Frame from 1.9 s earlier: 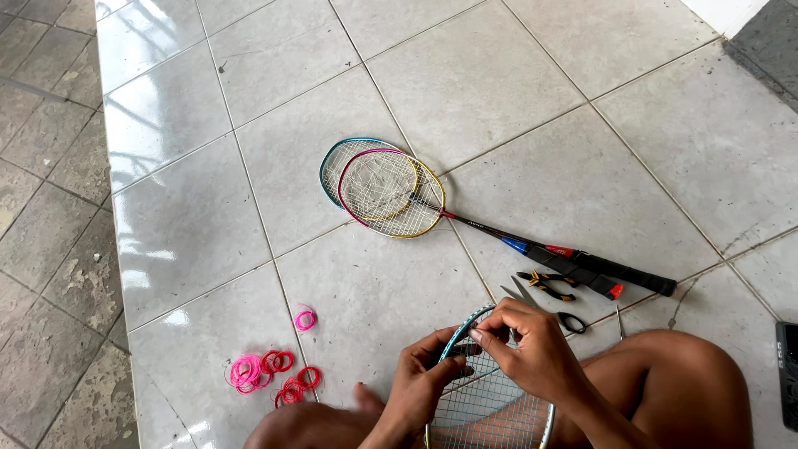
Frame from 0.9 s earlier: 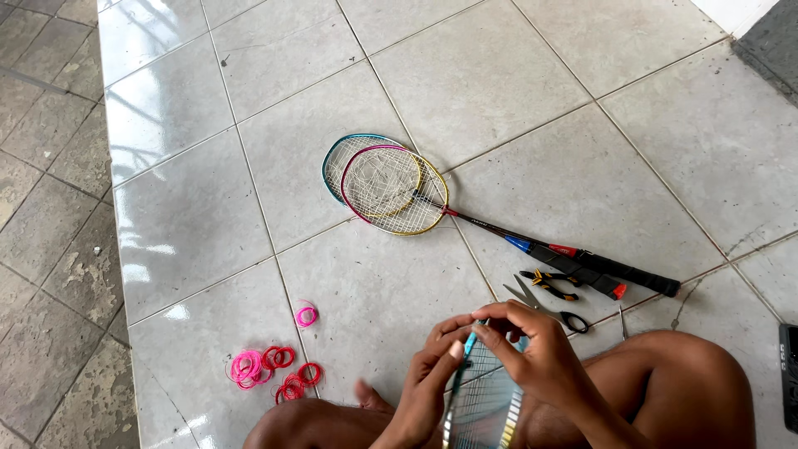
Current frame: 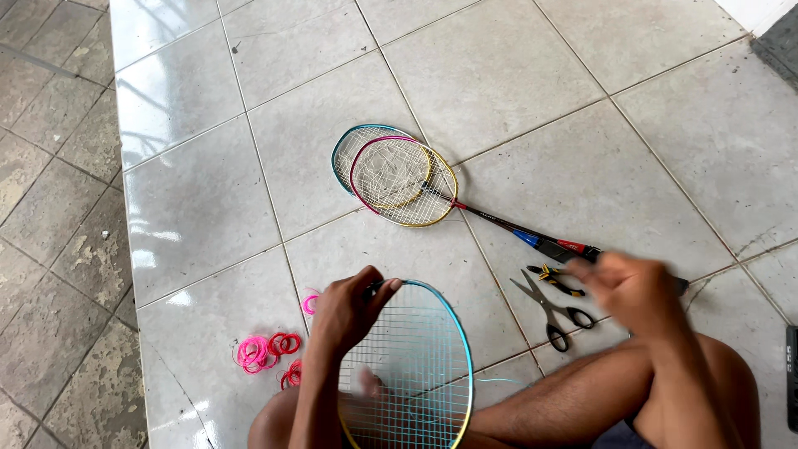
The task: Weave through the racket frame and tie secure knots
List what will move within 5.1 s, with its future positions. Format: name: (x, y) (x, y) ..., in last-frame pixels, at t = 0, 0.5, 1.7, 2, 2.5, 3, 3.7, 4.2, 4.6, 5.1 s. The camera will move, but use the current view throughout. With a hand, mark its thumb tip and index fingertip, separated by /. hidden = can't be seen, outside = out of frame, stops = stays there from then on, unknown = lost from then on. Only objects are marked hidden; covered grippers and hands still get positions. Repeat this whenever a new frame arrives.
teal and gold badminton racket with blue strings: (404, 368) (423, 380) (432, 383) (432, 384) (431, 382) (431, 382) (432, 382) (445, 387) stops
loose light blue racket string: (499, 380) (505, 341) (534, 365) (524, 358) (518, 355) (514, 350) (510, 351) (484, 353) (478, 340) (533, 366)
left hand: (398, 283)/(375, 296) (422, 301)/(399, 312) (409, 307)/(408, 293) (409, 306)/(408, 298) (408, 306)/(402, 296) (410, 306)/(402, 300) (412, 306)/(402, 302) (443, 323)/(449, 317) (438, 318)/(435, 325) (399, 315)/(406, 325)
right hand: (569, 267)/(615, 296) (573, 263)/(555, 260) (495, 332)/(498, 341) (494, 333)/(498, 344) (493, 331)/(497, 343) (495, 326)/(499, 334) (494, 330)/(499, 338) (471, 322)/(467, 311) (464, 330)/(459, 320) (508, 335)/(517, 344)

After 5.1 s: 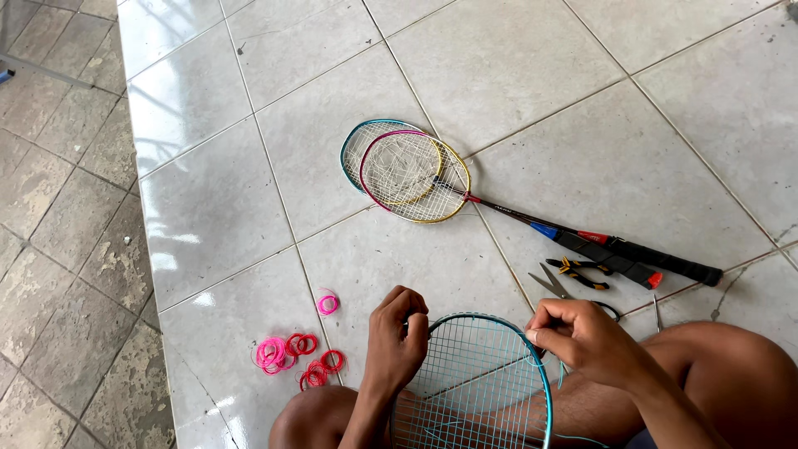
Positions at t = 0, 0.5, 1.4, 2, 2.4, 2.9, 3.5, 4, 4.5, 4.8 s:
loose light blue racket string: (557, 368) (566, 375) (496, 335) (549, 357) (562, 362) (564, 367) (553, 363) (527, 328) stops
left hand: (416, 318)/(423, 328) (417, 322)/(422, 333) (472, 324)/(471, 320) (465, 321)/(463, 314) (464, 321)/(462, 315) (466, 321)/(464, 316) (456, 318)/(454, 313) (445, 319)/(450, 304) (444, 312)/(449, 300) (449, 313)/(454, 301)
right hand: (530, 335)/(540, 345) (539, 344)/(554, 356) (481, 329)/(471, 318) (551, 339)/(552, 345) (539, 347)/(547, 352) (545, 350)/(551, 354) (523, 342)/(532, 344) (522, 330)/(518, 312) (525, 325)/(514, 288) (522, 327)/(516, 287)

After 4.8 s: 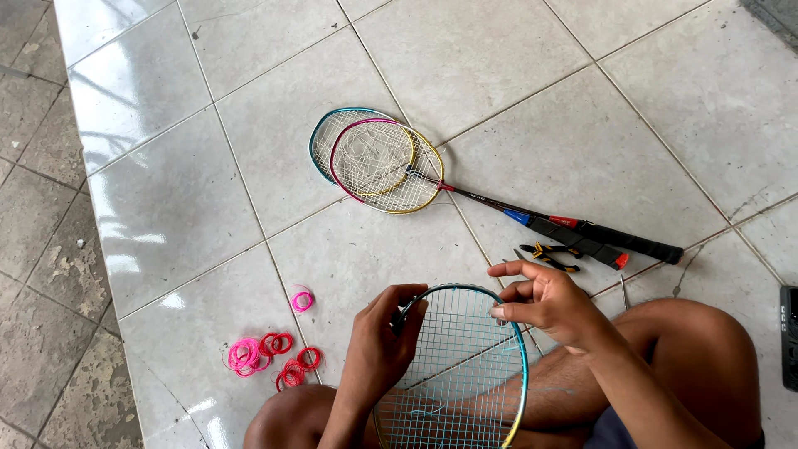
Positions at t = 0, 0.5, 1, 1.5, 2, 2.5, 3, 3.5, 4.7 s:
teal and gold badminton racket with blue strings: (450, 372) (463, 375) (470, 378) (479, 383) (489, 385) (494, 388) (494, 389) (486, 387) (473, 394)
loose light blue racket string: (501, 318) (504, 322) (497, 319) (490, 321) (487, 320) (483, 320) (468, 311) (490, 301) (458, 316)
left hand: (422, 305)/(427, 292) (434, 305)/(439, 296) (447, 311)/(451, 300) (456, 315)/(465, 305) (454, 319)/(461, 296) (476, 327)/(477, 310) (466, 314)/(458, 301) (470, 325)/(472, 306) (449, 302)/(473, 315)
right hand: (495, 314)/(488, 274) (506, 318)/(483, 276) (491, 314)/(479, 275) (483, 316)/(476, 286) (482, 315)/(476, 289) (482, 321)/(471, 293) (471, 316)/(468, 311) (498, 301)/(492, 298) (464, 322)/(458, 319)

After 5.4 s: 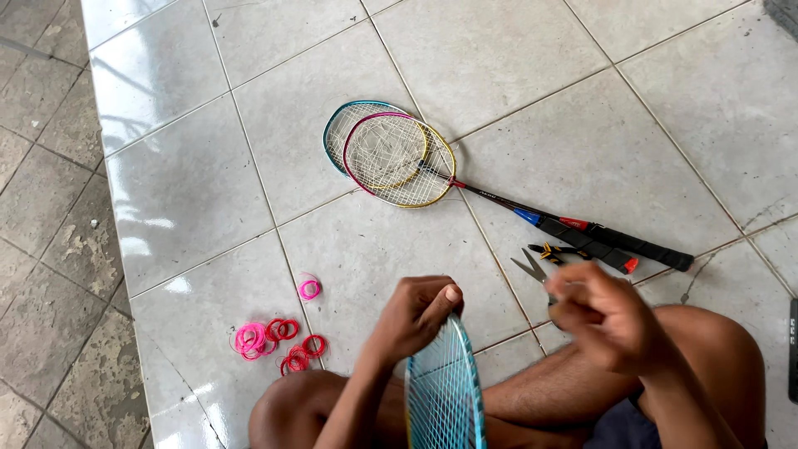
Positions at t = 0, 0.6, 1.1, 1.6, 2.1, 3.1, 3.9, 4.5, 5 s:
teal and gold badminton racket with blue strings: (444, 389) (423, 375) (429, 377) (429, 378) (436, 381) (421, 378) (416, 360) (433, 370) (433, 374)
loose light blue racket string: (530, 306) (541, 266) (497, 311) (493, 324) (500, 337) (501, 306) (512, 289) (496, 314) (492, 317)
left hand: (457, 286)/(452, 320) (419, 292)/(387, 305) (435, 316)/(408, 310) (437, 318)/(409, 311) (444, 320)/(424, 310) (422, 302)/(405, 296) (412, 292)/(400, 285) (433, 298)/(420, 294) (434, 300)/(422, 297)
right hand: (557, 311)/(551, 298) (594, 231)/(648, 275) (519, 319)/(495, 312) (493, 321)/(494, 333) (494, 338)/(495, 321) (543, 301)/(556, 319) (611, 235)/(602, 217) (496, 310)/(500, 318) (491, 322)/(487, 320)

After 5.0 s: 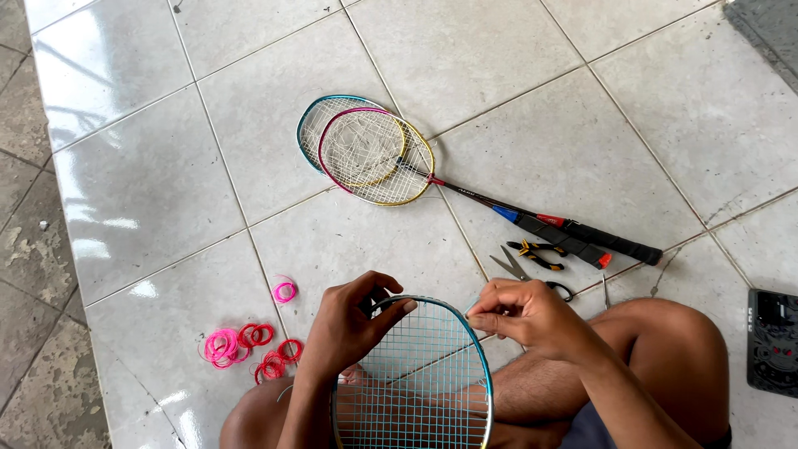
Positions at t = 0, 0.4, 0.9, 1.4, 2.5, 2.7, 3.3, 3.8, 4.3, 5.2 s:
teal and gold badminton racket with blue strings: (413, 379) (415, 382) (409, 381) (425, 367) (443, 375) (448, 376) (457, 378) (463, 381) (467, 382) (473, 382)
loose light blue racket string: (471, 318) (469, 329) (460, 324) (485, 281) (502, 277) (504, 278) (501, 276) (490, 278) (486, 280) (483, 286)
left hand: (413, 303)/(400, 300) (420, 307)/(401, 298) (405, 301)/(391, 293) (411, 307)/(397, 283) (436, 318)/(425, 294) (440, 321)/(433, 294) (443, 316)/(436, 284) (449, 320)/(448, 288) (455, 322)/(451, 321) (454, 325)/(454, 319)
right hand: (471, 323)/(467, 321) (464, 332)/(470, 324) (457, 326)/(457, 313) (478, 306)/(464, 275) (475, 314)/(467, 270) (479, 318)/(466, 267) (472, 315)/(465, 271) (466, 315)/(459, 280) (463, 319)/(456, 286) (465, 317)/(458, 291)

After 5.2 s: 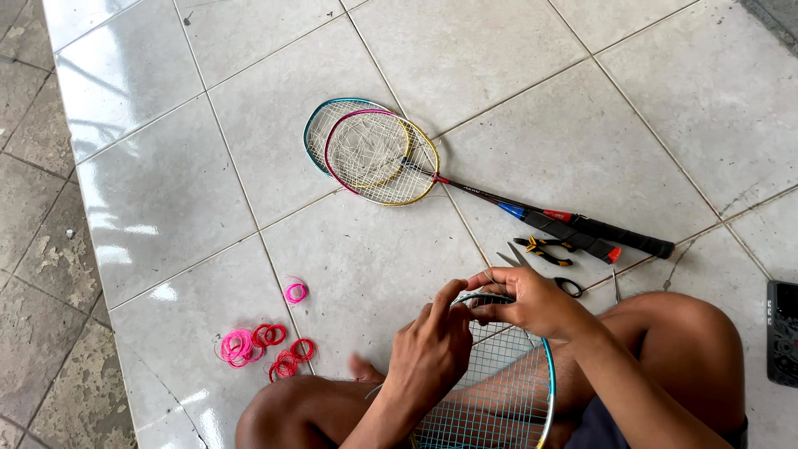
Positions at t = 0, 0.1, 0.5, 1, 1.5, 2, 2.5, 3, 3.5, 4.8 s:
teal and gold badminton racket with blue strings: (480, 379) (481, 379) (485, 380) (485, 380) (484, 379) (487, 381) (485, 374) (482, 373) (479, 380) (427, 353)
loose light blue racket string: (489, 284) (487, 289) (467, 305) (463, 307) (464, 307) (456, 305) (488, 291) (469, 309) (453, 304) (519, 359)
left hand: (460, 323)/(461, 318) (459, 319)/(459, 322) (456, 323)/(462, 313) (445, 328)/(460, 302) (458, 342)/(468, 309) (459, 313)/(451, 291) (461, 319)/(463, 300) (453, 321)/(460, 312) (430, 292)/(460, 313) (394, 277)/(392, 293)
right hand: (472, 315)/(464, 289) (478, 283)/(486, 304) (466, 319)/(456, 284) (468, 315)/(462, 288) (468, 315)/(460, 282) (458, 305)/(459, 303) (498, 294)/(487, 292) (474, 309)/(477, 310) (461, 308)/(445, 301) (494, 288)/(491, 285)

